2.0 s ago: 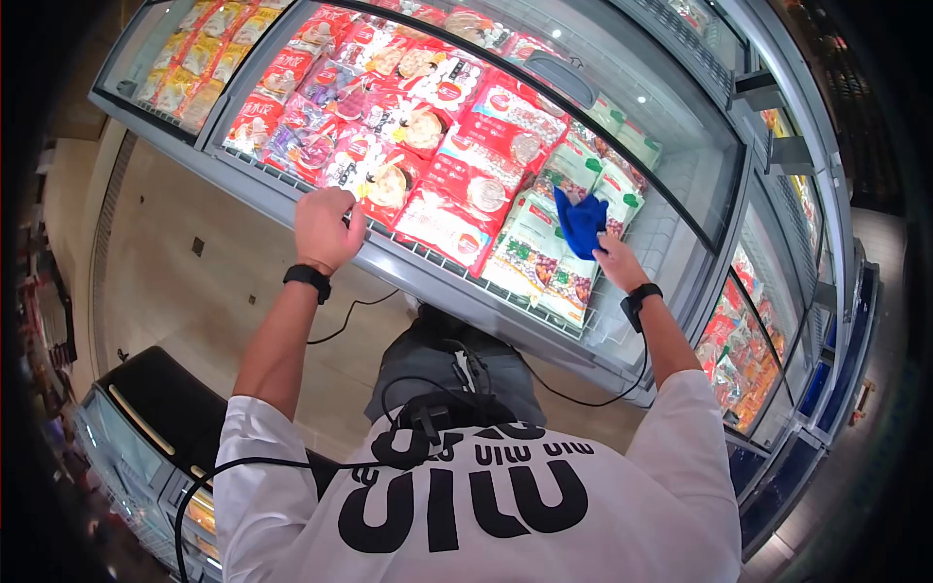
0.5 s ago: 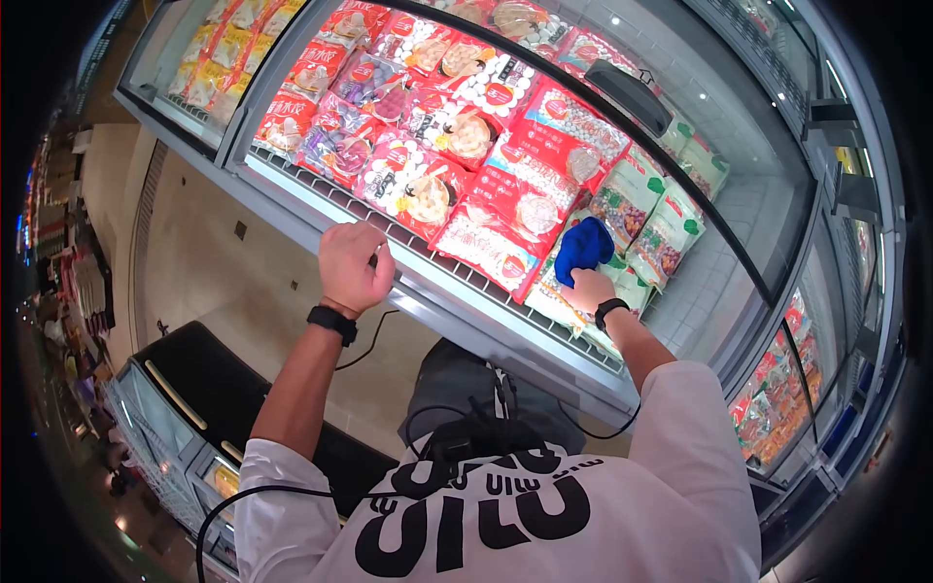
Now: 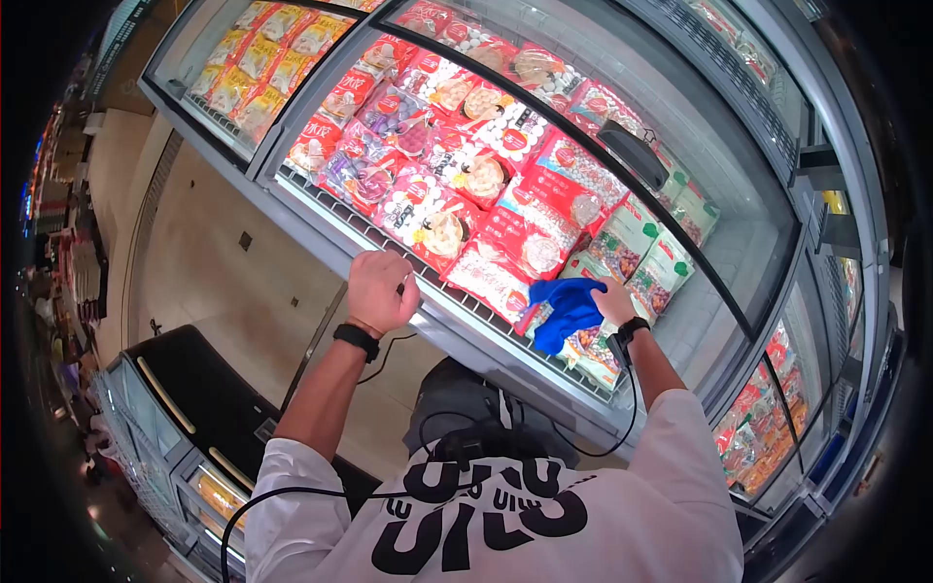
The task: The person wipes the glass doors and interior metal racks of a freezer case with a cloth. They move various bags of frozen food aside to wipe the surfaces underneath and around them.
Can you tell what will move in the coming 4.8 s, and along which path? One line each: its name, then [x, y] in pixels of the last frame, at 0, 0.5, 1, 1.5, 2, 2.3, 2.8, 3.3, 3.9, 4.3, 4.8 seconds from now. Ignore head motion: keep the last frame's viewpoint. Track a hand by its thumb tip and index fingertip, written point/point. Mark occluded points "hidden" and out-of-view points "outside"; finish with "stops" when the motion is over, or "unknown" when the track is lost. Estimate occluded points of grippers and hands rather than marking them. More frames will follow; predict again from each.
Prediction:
blue cloth: [566, 309] [564, 298] [568, 329] [643, 224] [637, 181] [619, 183] [603, 270] [546, 364] [524, 393] [612, 434] [651, 489]
sliding glass freezer door: [601, 90] [601, 90] [601, 90] [601, 90] [607, 88] [597, 85] [543, 131] [519, 201] [541, 239] [570, 241] [570, 241]
left hand: [409, 276]/[408, 274] [410, 275]/[408, 274] [410, 277]/[408, 276] [410, 280]/[405, 283] [410, 280]/[406, 280] [412, 280]/[407, 281] [412, 282]/[403, 247] [412, 284]/[408, 244] [414, 281]/[414, 253] [418, 299]/[417, 263] [474, 358]/[468, 329]
right hand: [588, 293]/[597, 278] [558, 297]/[571, 276] [569, 312]/[575, 299] [672, 206]/[668, 197] [663, 153]/[661, 143] [647, 140]/[636, 143] [612, 216]/[602, 228] [527, 341]/[531, 314] [512, 377]/[517, 347] [654, 426]/[642, 411] [679, 492]/[675, 478]

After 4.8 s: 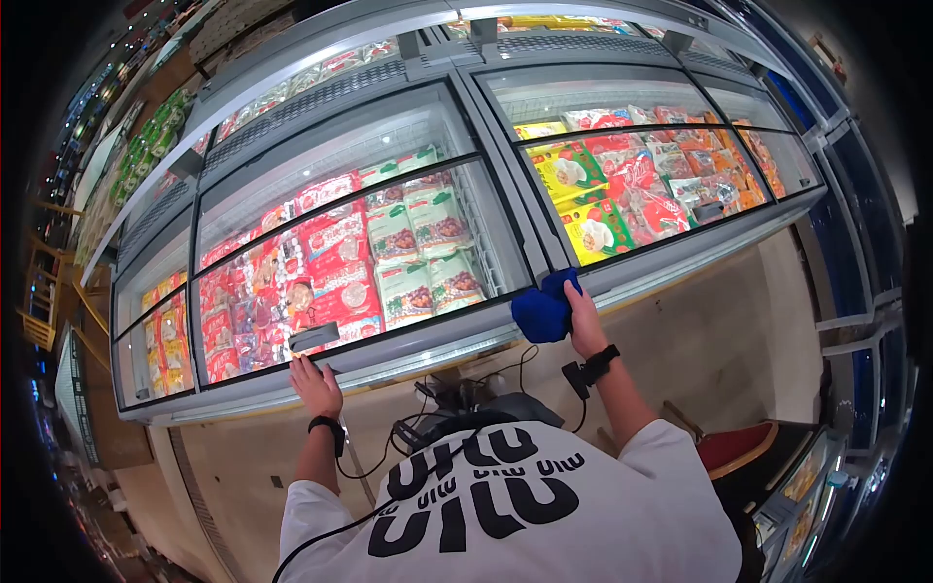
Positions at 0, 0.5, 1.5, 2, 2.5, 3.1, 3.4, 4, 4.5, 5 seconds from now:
blue cloth: [544, 310] [591, 326] [665, 344] [700, 311] [703, 272] [704, 223] [691, 193] [642, 127] [612, 213] [590, 243]
sliding glass freezer door: [656, 189] [656, 189] [656, 189] [656, 189] [656, 189] [655, 188] [636, 160] [585, 103] stops
left hand: [324, 369]/[301, 355] [369, 365]/[341, 345] [420, 348]/[390, 330] [489, 318]/[465, 296] [544, 280]/[528, 254] [557, 264]/[534, 240] stops
right hand: [567, 281]/[555, 280] [618, 305]/[608, 301] [691, 320]/[683, 317] [720, 288]/[712, 283] [719, 243]/[712, 238] [705, 194]/[697, 199] [692, 164]/[684, 170] [645, 104]/[641, 109] [614, 186]/[613, 190] [590, 238]/[589, 225]

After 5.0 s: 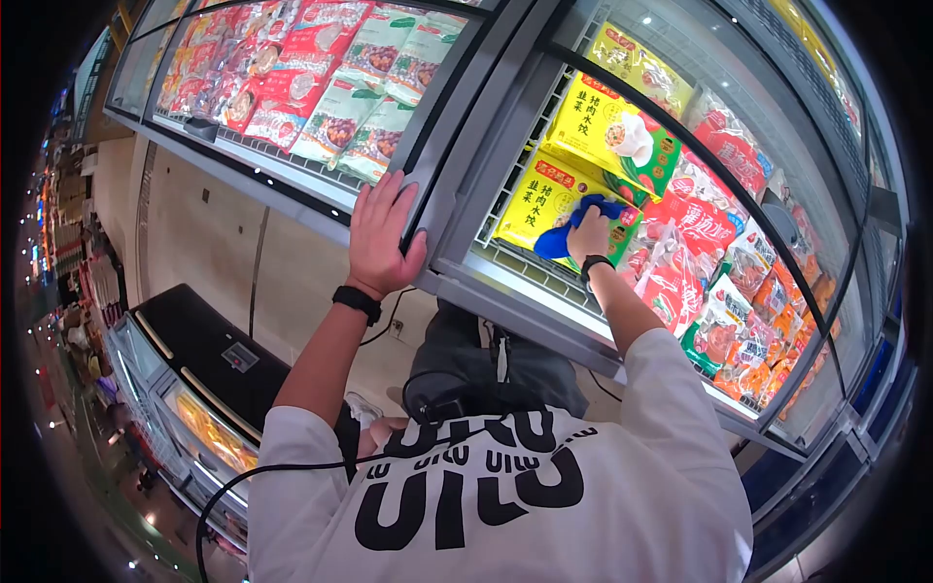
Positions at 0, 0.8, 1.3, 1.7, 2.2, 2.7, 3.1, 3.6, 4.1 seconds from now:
blue cloth: [569, 230] [590, 228] [523, 208] [559, 271] [601, 197] [538, 249] [674, 167] [569, 120] [628, 189]
right hand: [573, 226]/[589, 214] [605, 225]/[617, 210] [525, 207]/[525, 179] [567, 276]/[556, 253] [591, 219]/[599, 196] [556, 240]/[543, 225] [676, 169]/[683, 153] [569, 136]/[568, 122] [660, 186]/[650, 176]

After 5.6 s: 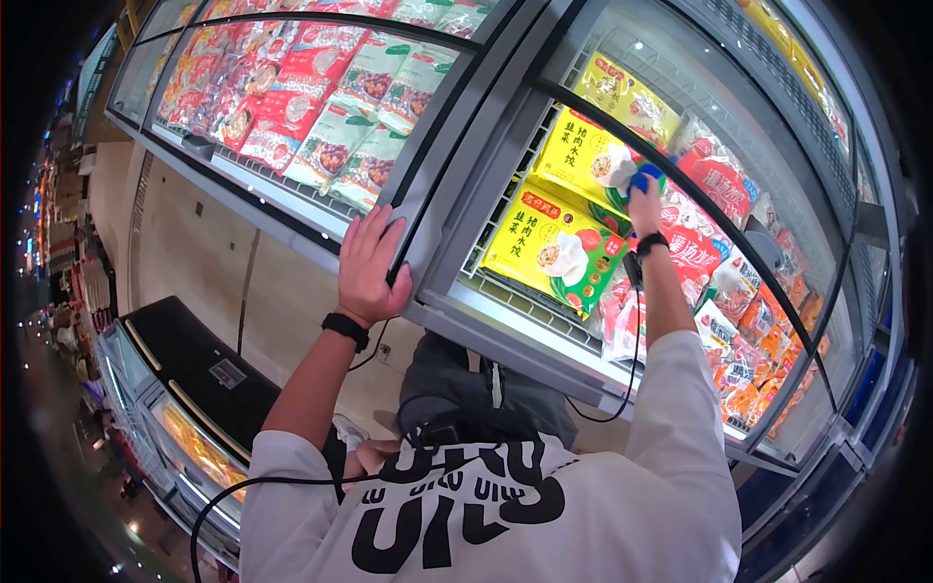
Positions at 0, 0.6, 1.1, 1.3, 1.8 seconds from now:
blue cloth: [641, 178] [508, 259] [616, 202] [589, 220] [517, 283]
right hand: [637, 185]/[640, 174] [511, 269]/[503, 259] [623, 208]/[622, 196] [568, 249]/[567, 230] [520, 290]/[512, 283]

